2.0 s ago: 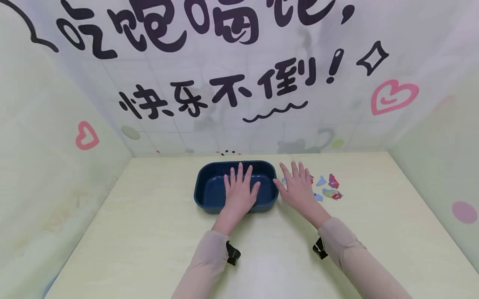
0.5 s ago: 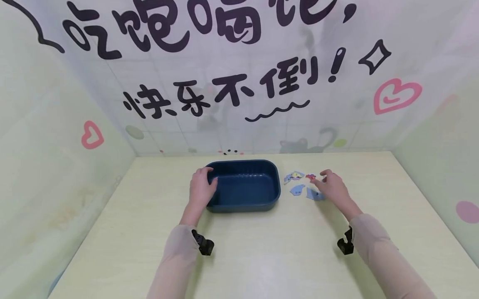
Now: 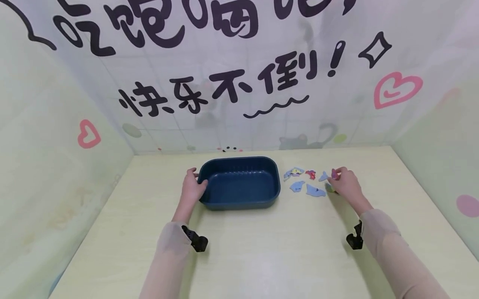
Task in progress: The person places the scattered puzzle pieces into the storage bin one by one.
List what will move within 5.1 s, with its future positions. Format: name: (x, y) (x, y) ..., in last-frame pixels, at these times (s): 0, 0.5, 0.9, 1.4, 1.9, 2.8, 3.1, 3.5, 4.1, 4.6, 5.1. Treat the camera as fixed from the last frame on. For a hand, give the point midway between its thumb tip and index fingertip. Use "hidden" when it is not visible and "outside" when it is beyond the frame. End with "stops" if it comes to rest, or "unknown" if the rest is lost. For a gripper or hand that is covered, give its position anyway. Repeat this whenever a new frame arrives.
green, blue and red puzzle piece: (331, 189) (331, 189) (334, 187) (335, 186) (334, 186) (306, 174) (292, 168) (269, 169) (248, 171) (231, 175) (225, 178)
left hand: (194, 173) (194, 180) (196, 184) stops
right hand: (322, 175) (328, 185) (329, 190) (331, 191) (329, 191) (303, 175) (289, 169) (267, 169) (244, 169) (226, 172) (221, 177)

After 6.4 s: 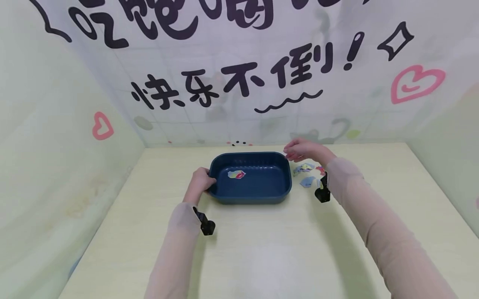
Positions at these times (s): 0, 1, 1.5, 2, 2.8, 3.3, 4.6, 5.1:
pink-red puzzle piece: (347, 174) (347, 174) (347, 174) (347, 174) (340, 166) (316, 156) (262, 161) (258, 174)
right hand: (277, 151) (321, 164) (335, 172) (337, 174) (330, 168) (305, 159) (257, 161) (252, 174)

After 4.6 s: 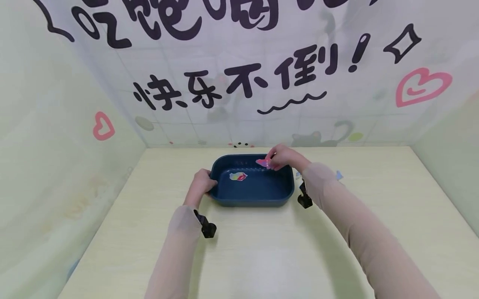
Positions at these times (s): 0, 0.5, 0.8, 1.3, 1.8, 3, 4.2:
pink-red puzzle piece: (264, 163) (260, 176) stops
right hand: (260, 163) (255, 175) (253, 175) (255, 174) (260, 169) (315, 166) (326, 175)

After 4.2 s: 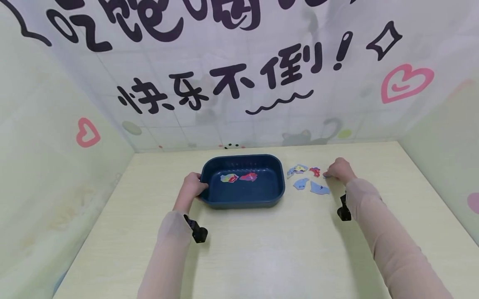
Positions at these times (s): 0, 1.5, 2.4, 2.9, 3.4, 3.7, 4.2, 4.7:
small light blue triangular puzzle piece: (327, 174) (314, 163) (291, 158) (277, 162) (264, 171) (264, 175) stops
right hand: (316, 172) (304, 164) (282, 158) (266, 159) (257, 171) (256, 169) (257, 168) (259, 165)

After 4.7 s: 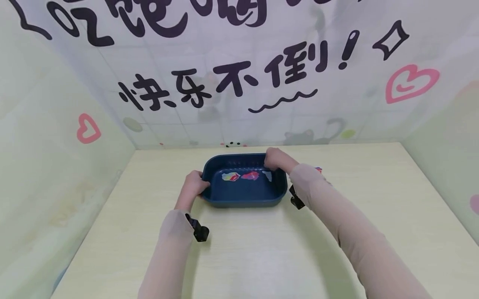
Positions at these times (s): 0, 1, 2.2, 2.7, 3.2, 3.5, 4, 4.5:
large light blue puzzle piece: (322, 189) (322, 189) (321, 190) (322, 189) (320, 187) (316, 178) (304, 166) (293, 159)
right hand: (261, 164) (300, 173) (311, 190) (312, 191) (313, 187) (310, 179) (300, 167) (287, 161)

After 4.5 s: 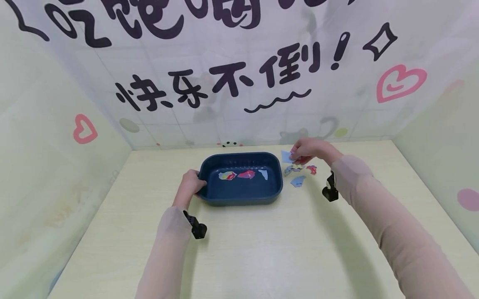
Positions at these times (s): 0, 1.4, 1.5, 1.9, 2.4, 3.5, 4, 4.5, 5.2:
large light blue puzzle piece: (287, 157) (238, 174) (236, 175) (230, 179) (220, 187) stops
right hand: (282, 160) (234, 173) (232, 174) (225, 178) (217, 183) (254, 163) (284, 161) (298, 166) (304, 167)

